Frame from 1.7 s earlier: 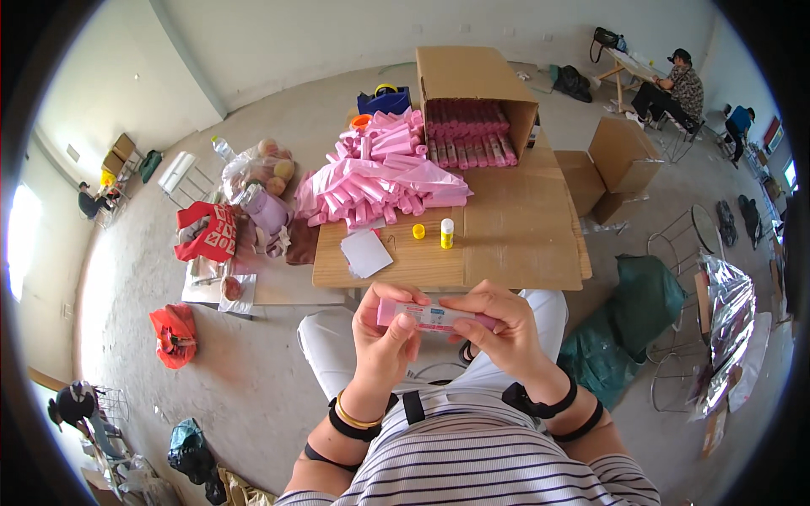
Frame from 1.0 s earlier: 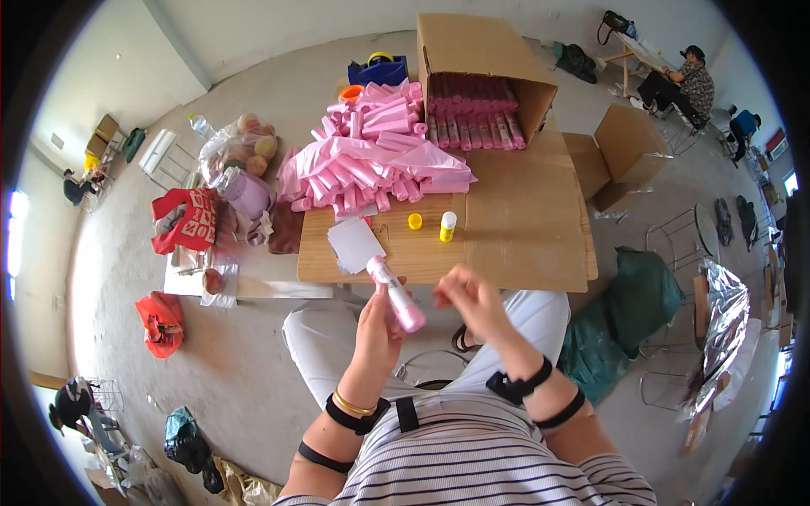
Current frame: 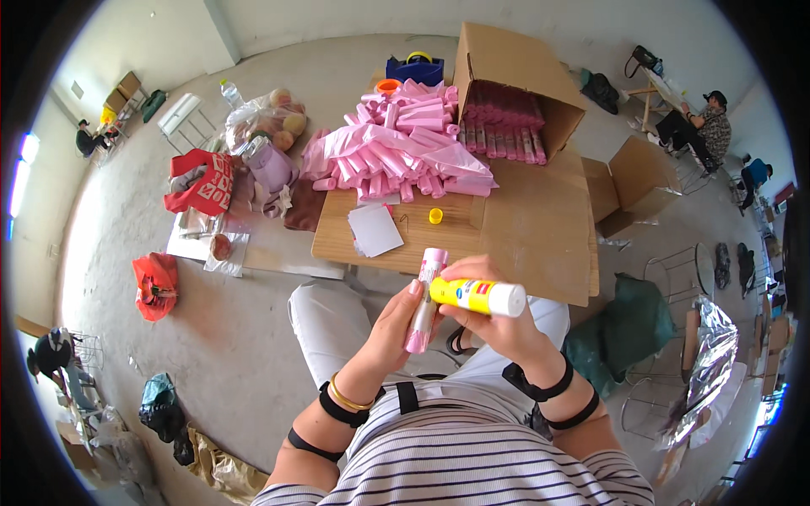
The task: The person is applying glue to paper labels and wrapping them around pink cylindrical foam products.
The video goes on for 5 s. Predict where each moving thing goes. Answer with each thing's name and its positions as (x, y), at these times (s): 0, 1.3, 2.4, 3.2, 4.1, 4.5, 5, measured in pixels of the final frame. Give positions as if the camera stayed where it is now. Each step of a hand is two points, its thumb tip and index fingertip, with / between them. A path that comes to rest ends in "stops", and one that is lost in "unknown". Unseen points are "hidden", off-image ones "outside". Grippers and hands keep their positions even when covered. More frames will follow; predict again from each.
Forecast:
pink roll with printed label: (425, 300) (421, 308) (449, 321) (449, 319) (457, 337) (462, 338) (465, 342)
yellow glue stick with white base: (477, 296) (505, 363) (538, 268) (518, 286) (538, 343) (539, 351) (545, 328)
left hand: (412, 280)/(441, 295) (398, 293)/(437, 266) (434, 301)/(472, 299) (450, 318)/(463, 290) (469, 349)/(476, 324) stops
right hand: (444, 312)/(450, 278) (452, 377)/(466, 344) (497, 270)/(511, 245) (481, 308)/(480, 292) (484, 351)/(494, 334) (487, 344)/(495, 337) (492, 334)/(499, 330)

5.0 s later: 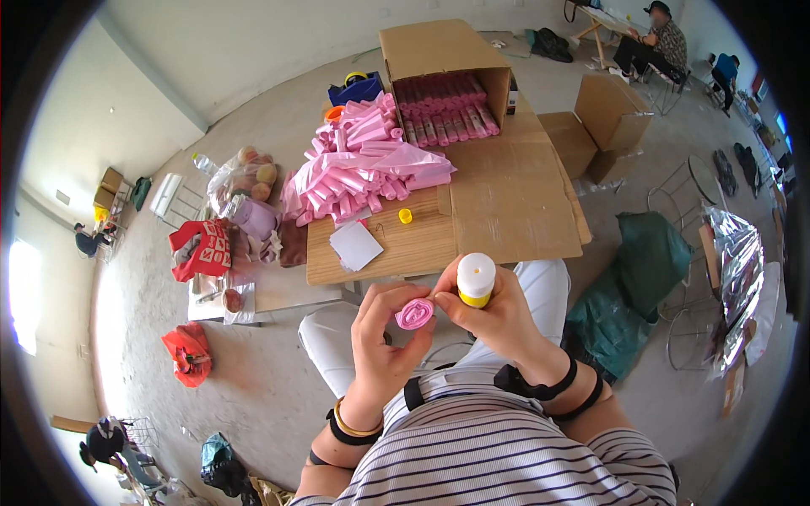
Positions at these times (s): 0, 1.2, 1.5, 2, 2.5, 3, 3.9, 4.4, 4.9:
pink roll with printed label: (415, 315) (401, 301) (413, 316) (409, 323) (398, 315) (184, 285) (366, 265) (403, 277) (749, 284)
yellow glue stick with white base: (476, 281) (495, 303) (508, 267) (461, 241) (461, 201) (462, 226) (430, 219) stops
left hand: (428, 320)/(421, 292) (418, 316)/(399, 292) (381, 300)/(396, 274) (390, 286)/(418, 283) (378, 280)/(410, 276) (176, 287)/(164, 267) (351, 252)/(354, 239) (387, 257)/(387, 241) (383, 283)/(393, 272)
right hand: (436, 301)/(443, 296) (492, 304)/(472, 300) (496, 289)/(492, 246) (436, 275)/(436, 232) (438, 222)/(444, 202) (453, 231)/(461, 228) (423, 230)/(430, 216) (406, 270)/(400, 261) (717, 254)/(713, 228)

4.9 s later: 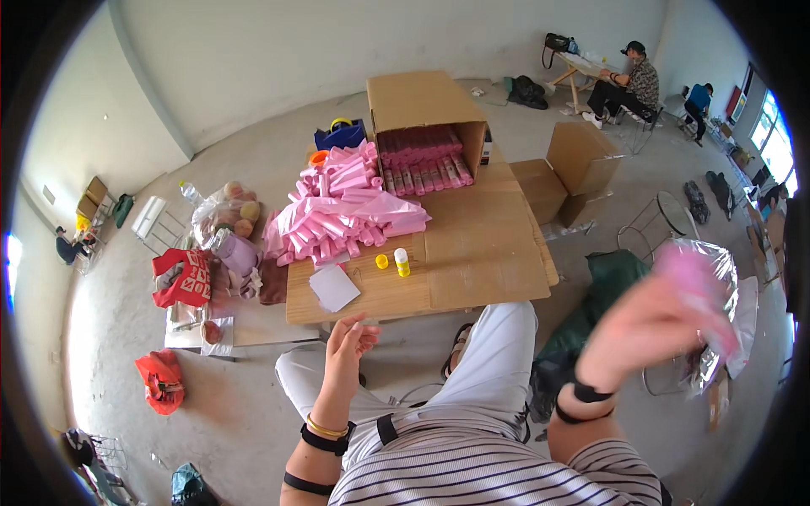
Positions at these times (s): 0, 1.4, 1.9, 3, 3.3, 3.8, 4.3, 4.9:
pink roll with printed label: (695, 299) (445, 190) (449, 175) hidden hidden hidden hidden hidden
plain pink roll: (286, 258) (286, 258) (286, 258) (286, 258) (286, 258) (279, 270) (270, 280) (384, 314)
left hand: (357, 326)/(365, 316) (356, 333)/(360, 339) (358, 344)/(363, 349) (340, 312)/(329, 303) (332, 302)/(322, 294) (274, 272)/(265, 278) (277, 283)/(281, 288) (379, 334)/(369, 304)
right hand: (660, 278)/(656, 257) (444, 197)/(451, 187) (446, 179)/(452, 169) (462, 292)/(465, 284) (447, 304)/(449, 297) (428, 317)/(429, 313) (418, 322)/(419, 319) (395, 301)/(398, 302)

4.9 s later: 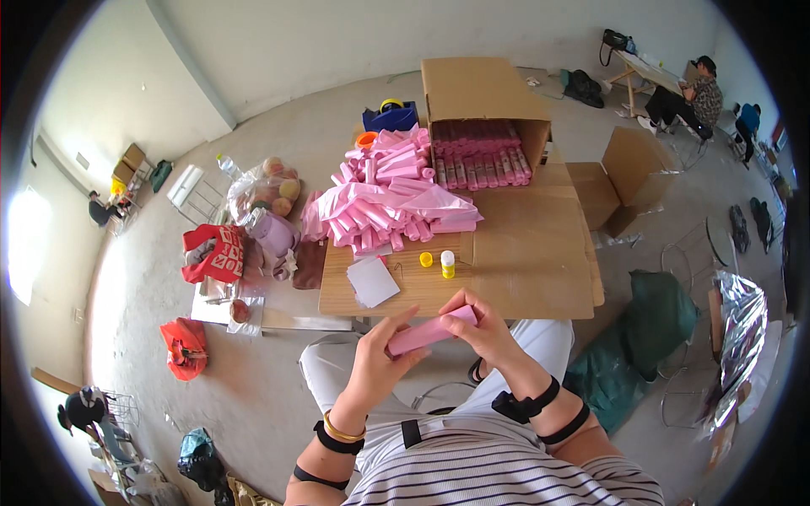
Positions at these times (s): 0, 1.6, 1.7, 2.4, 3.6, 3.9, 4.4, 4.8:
plain pink roll: (432, 330) (431, 365) (428, 365) (416, 350) (417, 282) stops
white paper label: (372, 281) (372, 281) (372, 281) (372, 281) (371, 276) (368, 271) (342, 314) (348, 306)
left hand: (422, 347)/(416, 314) (451, 378)/(450, 375) (448, 380)/(448, 376) (428, 368)/(424, 355) (381, 299)/(378, 289) (358, 291)/(360, 282) (347, 321)/(344, 308) (344, 334)/(341, 311)
right hand: (444, 316)/(447, 316) (440, 353)/(441, 352) (440, 355)/(439, 355) (443, 348)/(438, 341) (452, 320)/(458, 310) (428, 321)/(434, 319) (387, 292)/(401, 284) (387, 289)/(398, 290)

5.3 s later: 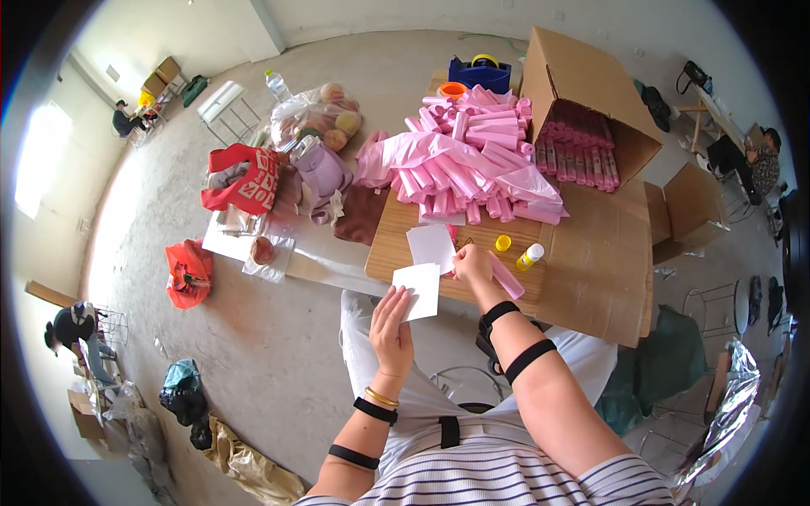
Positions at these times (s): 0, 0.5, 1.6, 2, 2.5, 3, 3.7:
white paper label: (416, 291) (442, 300) (594, 356) (604, 368) (602, 370) (597, 369) (589, 379)
white paper label: (432, 248) (478, 286) (578, 346) (588, 356) (589, 360) (585, 365) (578, 361)
left hand: (401, 315)/(407, 293) (426, 320)/(439, 303) (570, 346)/(572, 327) (579, 358)/(581, 327) (576, 353)/(576, 315) (580, 352)/(577, 315) (572, 350)/(573, 326)
right hand: (453, 257)/(458, 259) (499, 283)/(501, 290) (603, 329)/(604, 328) (619, 335)/(625, 325) (626, 338)/(631, 327) (608, 341)/(616, 340) (612, 329)/(608, 327)

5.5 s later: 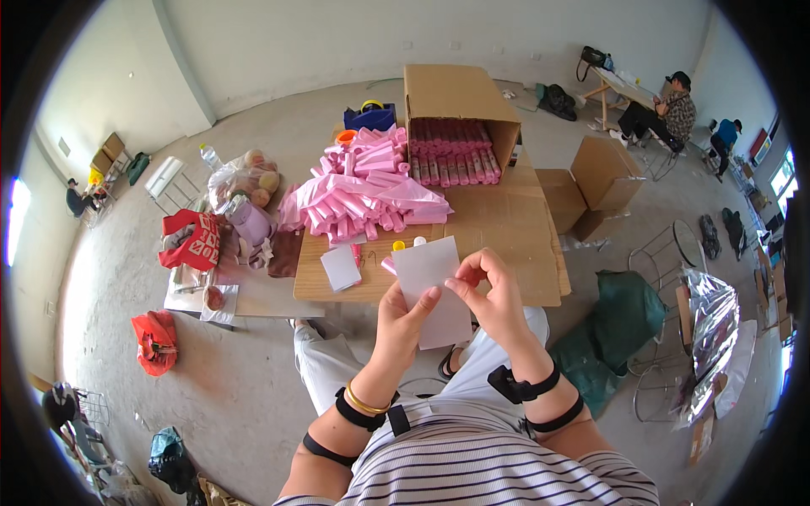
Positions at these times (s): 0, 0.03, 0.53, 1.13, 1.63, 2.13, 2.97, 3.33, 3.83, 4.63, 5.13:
white paper label: (432, 292) (432, 292) (432, 291) (441, 328) (483, 303) (523, 306) (555, 287) (575, 296) (560, 272) (512, 307) (501, 303)
white paper label: (432, 292) (432, 292) (432, 291) (441, 328) (483, 303) (523, 306) (555, 287) (575, 296) (560, 272) (512, 307) (501, 303)
flat brown cardboard sheet: (502, 235) (502, 235) (502, 235) (502, 235) (502, 235) (498, 235) (515, 253) (530, 268) (513, 273) (497, 265) (497, 260)
left hand: (435, 291)/(432, 276) (436, 291)/(432, 276) (436, 289)/(432, 273) (442, 323)/(441, 314) (449, 309)/(449, 306) (443, 305)/(443, 311) (484, 325)/(486, 329) (481, 300)/(480, 306) (487, 331)/(487, 329) (493, 332)/(495, 335) (483, 324)/(483, 311)
right hand: (449, 282)/(463, 278) (449, 281)/(463, 277) (447, 281)/(463, 273) (457, 324)/(460, 325) (498, 300)/(500, 302) (538, 305)/(538, 307) (570, 284)/(570, 287) (589, 292)/(590, 294) (573, 266)/(574, 269) (525, 301)/(525, 303) (513, 303)/(517, 303)

